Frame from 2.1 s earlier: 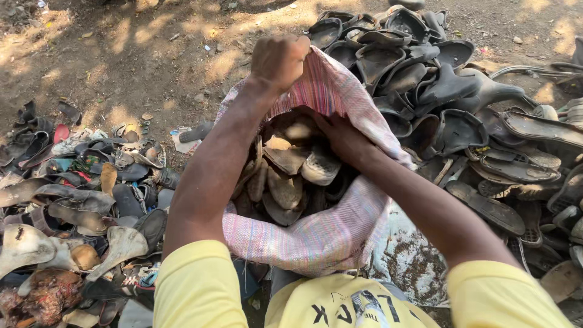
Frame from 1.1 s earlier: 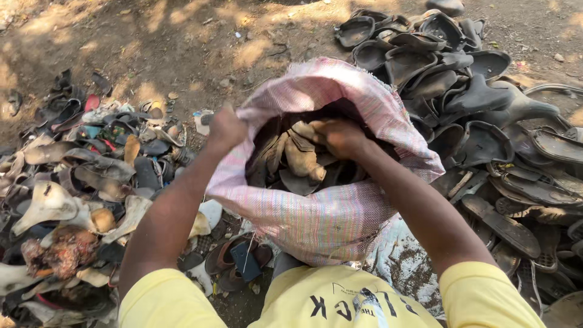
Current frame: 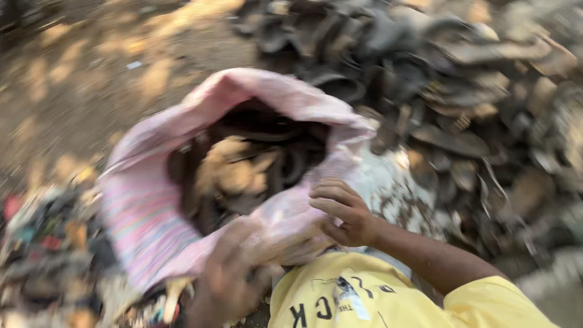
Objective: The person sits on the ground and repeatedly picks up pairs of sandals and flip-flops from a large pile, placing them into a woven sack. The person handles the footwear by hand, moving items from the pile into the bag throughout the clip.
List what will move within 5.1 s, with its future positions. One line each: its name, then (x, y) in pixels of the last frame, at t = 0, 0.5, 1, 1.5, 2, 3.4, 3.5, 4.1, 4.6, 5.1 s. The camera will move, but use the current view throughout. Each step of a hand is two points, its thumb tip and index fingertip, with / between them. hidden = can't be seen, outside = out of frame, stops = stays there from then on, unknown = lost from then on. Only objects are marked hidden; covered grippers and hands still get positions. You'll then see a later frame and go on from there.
bunch of soles with flat grey sole: hidden hidden hidden (481, 209) (453, 202) (386, 233) (388, 239) (423, 190) (429, 202) (435, 214)
bunch of soles with dark hollow sole: hidden (562, 256) (562, 256) (537, 254) (512, 279) (497, 298) (506, 289) (516, 251) (501, 247) (488, 234)
left hand: (281, 267)/(263, 234) (406, 234)/(405, 234) (495, 215)/(462, 194) (487, 215)/(460, 182) (452, 207)/(442, 193) (382, 240)/(378, 238) (383, 242)/(380, 239) (420, 202)/(402, 176) (436, 204)/(418, 196) (446, 223)/(427, 209)
right hand: (315, 216)/(313, 196) (481, 263)/(485, 261) (550, 252)/(558, 258) (541, 261)/(537, 267) (510, 285)/(536, 297) (494, 306)/(511, 315) (511, 302)/(527, 303) (526, 266)/(539, 238) (500, 249)/(519, 248) (484, 235)/(486, 235)

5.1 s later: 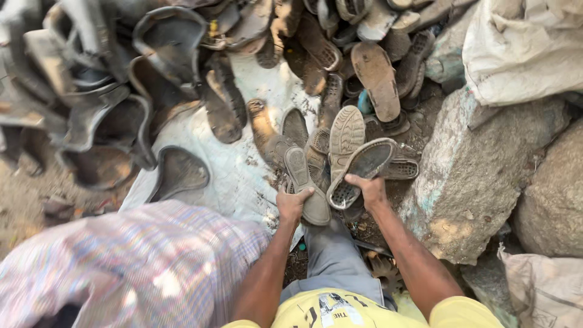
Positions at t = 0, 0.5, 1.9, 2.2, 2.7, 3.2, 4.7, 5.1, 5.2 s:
pink striped woven sack: (128, 269) (128, 269) (128, 269) (67, 323) outside outside outside outside outside
bunch of soles with flat grey sole: (305, 178) (187, 213) outside stops
bunch of soles with dark hollow sole: (357, 162) (244, 188) outside outside outside outside outside stops
left hand: (314, 190)/(295, 180) (205, 285)/(169, 250) outside outside outside outside outside outside outside
right hand: (348, 179)/(353, 170) (288, 210)/(289, 181) outside outside outside outside outside outside outside

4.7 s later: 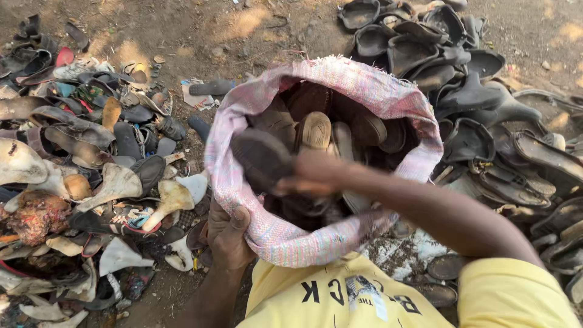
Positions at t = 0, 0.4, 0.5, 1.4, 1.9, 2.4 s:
pink striped woven sack: (321, 164) (316, 172) (302, 177) (317, 160) (324, 157) (335, 151)
dark treaded shoe sole: (264, 161) (267, 205) (257, 206) (333, 215) (333, 215) hidden
left hand: (238, 215)/(238, 193) (247, 230)/(247, 218) (240, 232)/(235, 208) (251, 111)/(230, 83) (235, 53)/(237, 54) (289, 97)/(277, 40)
right hand: (285, 187)/(297, 182) (287, 229)/(292, 213) (278, 231)/(287, 215) (274, 125)/(290, 103) (288, 195)/(282, 164) (293, 164)/(290, 136)

